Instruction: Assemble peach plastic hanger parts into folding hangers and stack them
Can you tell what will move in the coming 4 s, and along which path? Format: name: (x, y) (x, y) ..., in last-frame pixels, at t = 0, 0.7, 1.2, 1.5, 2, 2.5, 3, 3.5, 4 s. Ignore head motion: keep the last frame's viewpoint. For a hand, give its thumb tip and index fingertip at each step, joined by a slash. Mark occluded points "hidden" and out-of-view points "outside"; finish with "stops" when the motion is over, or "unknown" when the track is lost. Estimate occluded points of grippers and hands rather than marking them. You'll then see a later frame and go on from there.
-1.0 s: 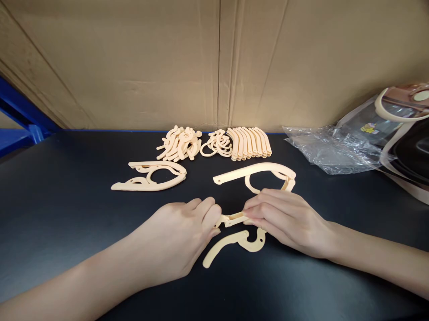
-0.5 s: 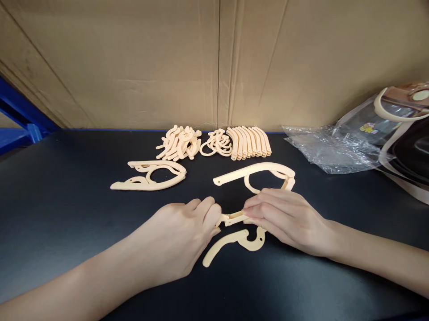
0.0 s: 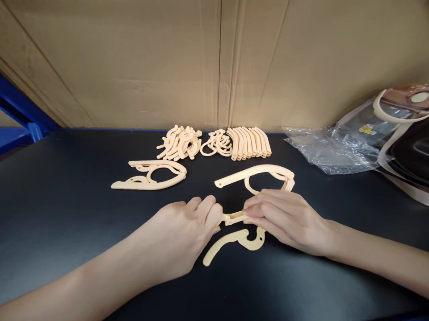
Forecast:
peach folding hanger with hook: (269, 182) (269, 183) (267, 183) (265, 181) (285, 180) (272, 189) (263, 198) (251, 195) (239, 208)
peach notched hanger extension: (220, 219) (223, 219) (221, 220) (221, 225) (217, 176) (220, 185) (224, 186) (208, 209) hidden
left hand: (204, 222)/(203, 238) (198, 225)/(204, 239) (211, 224)/(206, 239) (214, 224)/(207, 236) (186, 215)/(223, 208) (221, 222)/(219, 224) (208, 217)/(221, 220) (198, 218)/(218, 220) (198, 202)/(214, 209)
right hand: (252, 216)/(252, 224) (249, 217)/(249, 221) (247, 218)/(246, 219) (246, 224)/(245, 217) (254, 210)/(252, 199) (248, 223)/(249, 210) (247, 217)/(246, 207) (251, 203)/(246, 191) (249, 214)/(251, 201)

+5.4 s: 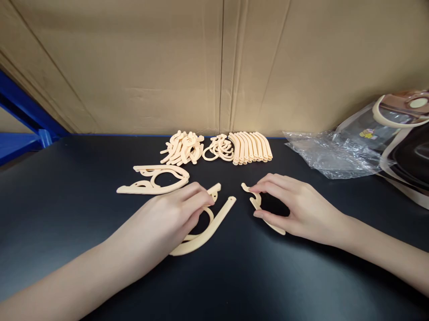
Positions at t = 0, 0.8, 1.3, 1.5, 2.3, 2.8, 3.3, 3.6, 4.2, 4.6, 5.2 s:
peach folding hanger with hook: (198, 232) (200, 224) (197, 226) (196, 226) (185, 202) stops
peach notched hanger extension: (212, 195) (220, 201) (214, 195) (212, 193) (203, 189) stops
peach notched hanger extension: (259, 207) (264, 223) (275, 251) (269, 228) (255, 210) (263, 226) (258, 222) (249, 223) (249, 226) (250, 232) (252, 235)
right hand: (259, 210)/(252, 196) (273, 218)/(268, 228) (268, 242)/(246, 237) (271, 227)/(249, 214) (256, 215)/(240, 204) (253, 233)/(256, 223) (256, 230)/(242, 220) (254, 230)/(245, 230) (253, 235)/(252, 240) (250, 241)/(248, 239) (248, 243)/(251, 240)

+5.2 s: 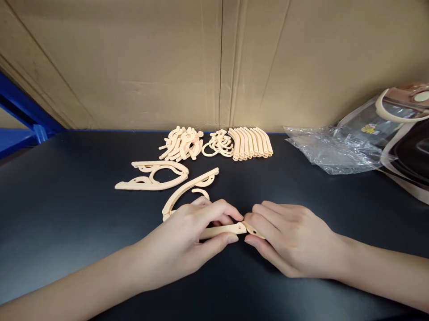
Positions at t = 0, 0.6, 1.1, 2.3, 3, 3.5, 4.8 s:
peach folding hanger with hook: (186, 199) (198, 217) (208, 217) (238, 220) (237, 230) (230, 211) (155, 171)
peach notched hanger extension: (203, 183) (199, 176) (207, 173) (226, 199) (221, 211) (217, 198) (144, 163)
peach notched hanger extension: (253, 230) (255, 234) (248, 200) (245, 210) (215, 232) (210, 220) (139, 175)
left hand: (231, 233)/(240, 227) (227, 227)/(234, 208) (204, 203)/(213, 185) (209, 208)/(227, 193) (225, 249)/(235, 193) (222, 233)/(228, 186) (155, 174)/(161, 158)
right hand: (248, 238)/(252, 235) (255, 239)/(257, 238) (263, 219)/(249, 220) (259, 198)/(255, 197) (251, 217)/(251, 206) (256, 212)/(271, 222) (259, 188)/(246, 190)

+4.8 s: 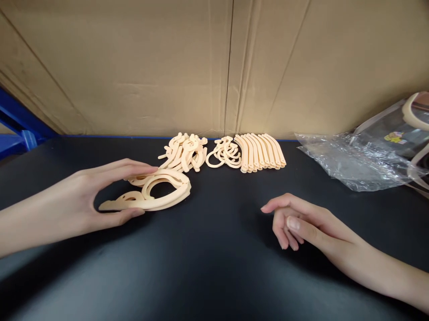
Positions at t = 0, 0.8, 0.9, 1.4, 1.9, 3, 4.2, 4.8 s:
left hand: (153, 198)/(161, 173) (142, 207)/(143, 178) (136, 206)/(130, 186) (126, 207)/(134, 177) (138, 209)/(148, 172) (140, 207)/(148, 172) (127, 206)/(140, 170) (129, 201)/(137, 169)
right hand: (282, 217)/(263, 216) (281, 221)/(265, 227) (280, 221)/(265, 227) (278, 228)/(268, 239) (277, 230)/(269, 243) stops

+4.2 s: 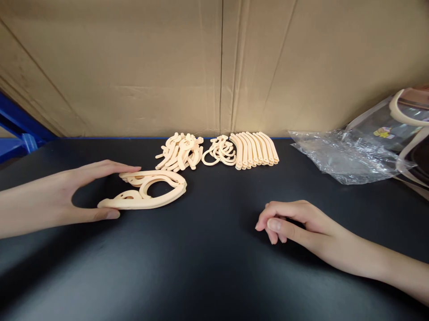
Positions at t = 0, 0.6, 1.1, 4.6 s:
left hand: (126, 203)/(137, 170) (127, 198)/(135, 168) (156, 160)/(150, 156) (207, 168)/(205, 168)
right hand: (264, 223)/(260, 237) (265, 223)/(259, 236) (266, 221)/(260, 237) (326, 298)/(283, 266)

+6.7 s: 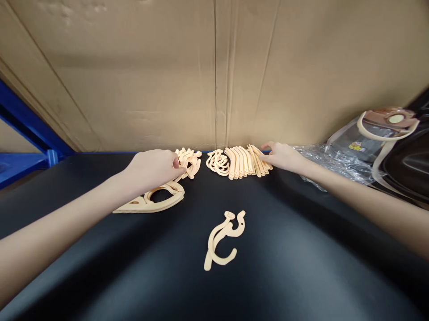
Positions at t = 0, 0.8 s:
peach curved hanger arms: (260, 159) (256, 187)
right hand: (260, 156)/(262, 149) (270, 198)/(251, 180)

